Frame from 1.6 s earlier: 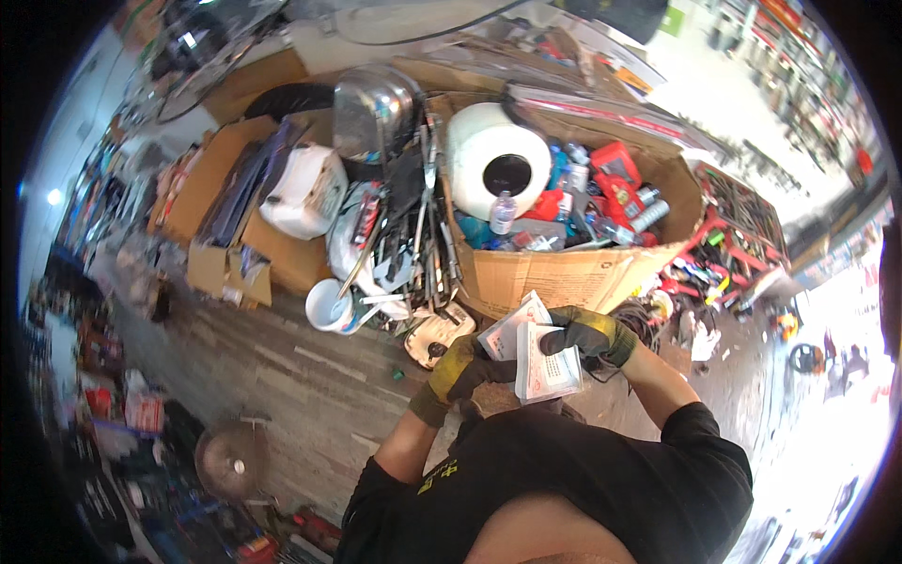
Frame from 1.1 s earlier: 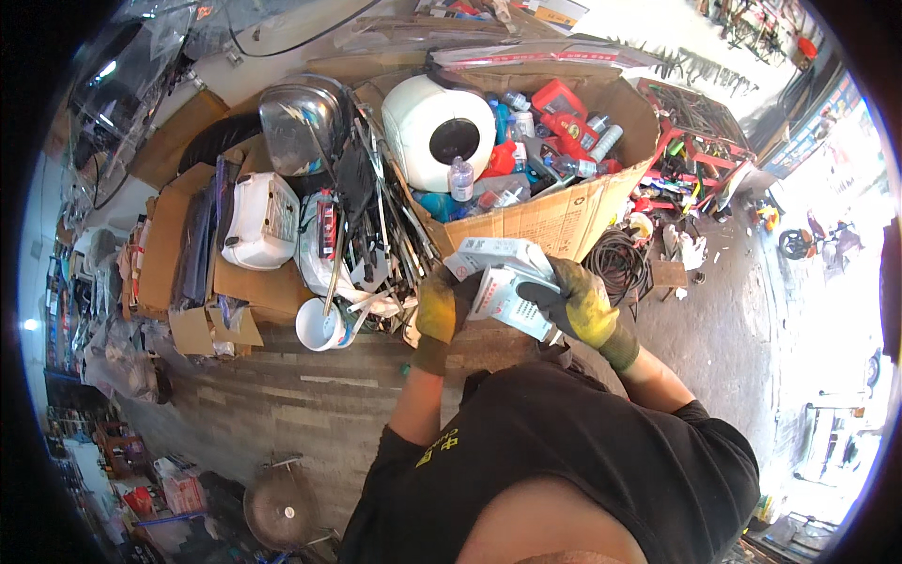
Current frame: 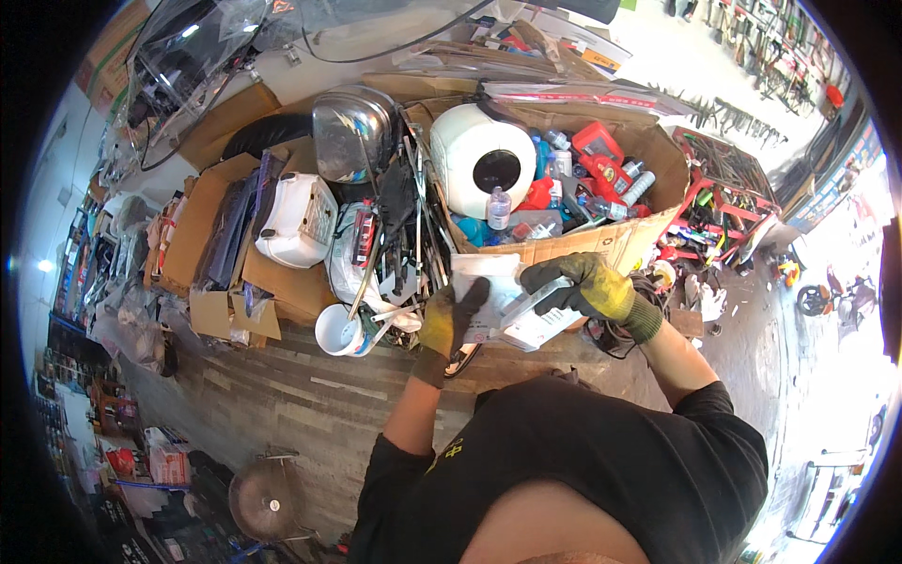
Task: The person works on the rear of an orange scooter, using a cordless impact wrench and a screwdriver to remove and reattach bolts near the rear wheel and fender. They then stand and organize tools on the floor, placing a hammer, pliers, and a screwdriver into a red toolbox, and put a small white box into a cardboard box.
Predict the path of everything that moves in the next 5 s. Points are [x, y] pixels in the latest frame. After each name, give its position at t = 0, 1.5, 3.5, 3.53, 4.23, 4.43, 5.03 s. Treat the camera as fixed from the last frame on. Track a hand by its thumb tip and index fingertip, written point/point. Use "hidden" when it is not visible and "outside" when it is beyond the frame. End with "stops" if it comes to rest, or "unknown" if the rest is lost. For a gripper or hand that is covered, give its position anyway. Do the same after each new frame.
small white printed cardboard box: [510, 300] [487, 287] hidden hidden hidden hidden hidden
left hand: [485, 282]/[481, 294] [445, 300]/[447, 286] [450, 239]/[448, 245] [453, 236]/[450, 241] [444, 232]/[440, 242] [442, 220]/[441, 229] [453, 196]/[446, 202]
right hand: [553, 299]/[531, 279] [530, 287]/[519, 274] [550, 48]/[547, 43] [551, 46]/[547, 42] [558, 38]/[554, 36] [543, 31]/[542, 30] [493, 11]/[493, 10]

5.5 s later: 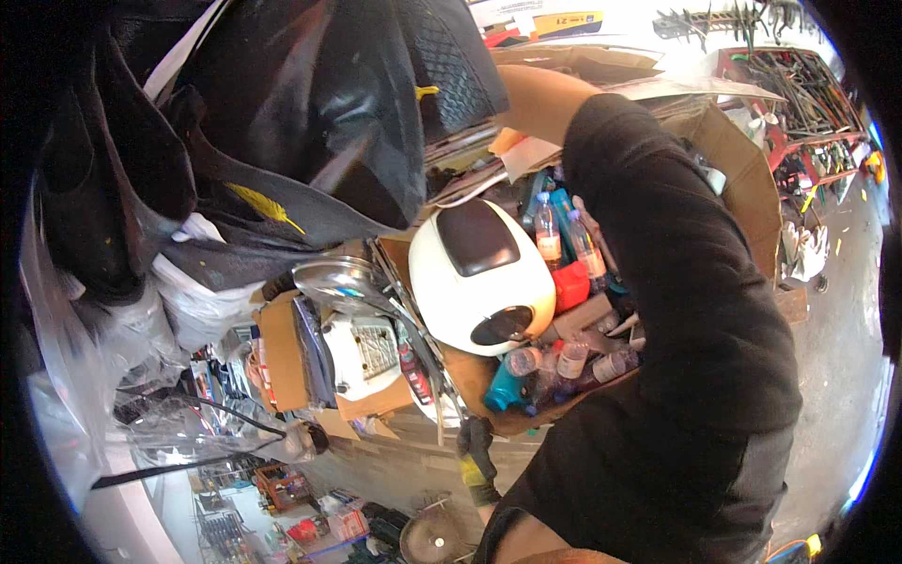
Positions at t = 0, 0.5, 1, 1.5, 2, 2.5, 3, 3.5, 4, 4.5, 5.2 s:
left hand: [477, 427]/[477, 418] [471, 426]/[468, 414] [462, 420]/[462, 410] [467, 444]/[468, 435] [475, 446]/[475, 439] [474, 436]/[476, 430] [476, 443]/[480, 438] [470, 436]/[477, 432] [449, 411]/[463, 395] [703, 457]/[725, 432] unknown
right hand: [419, 80]/[414, 76] [411, 58]/[411, 58] [383, 67]/[392, 54] [384, 55]/[393, 52] [387, 47]/[392, 43] [394, 76]/[389, 69] [413, 82]/[414, 79] [420, 132]/[420, 126] [448, 321]/[432, 303] [731, 429]/[727, 398] [840, 474]/[852, 449]

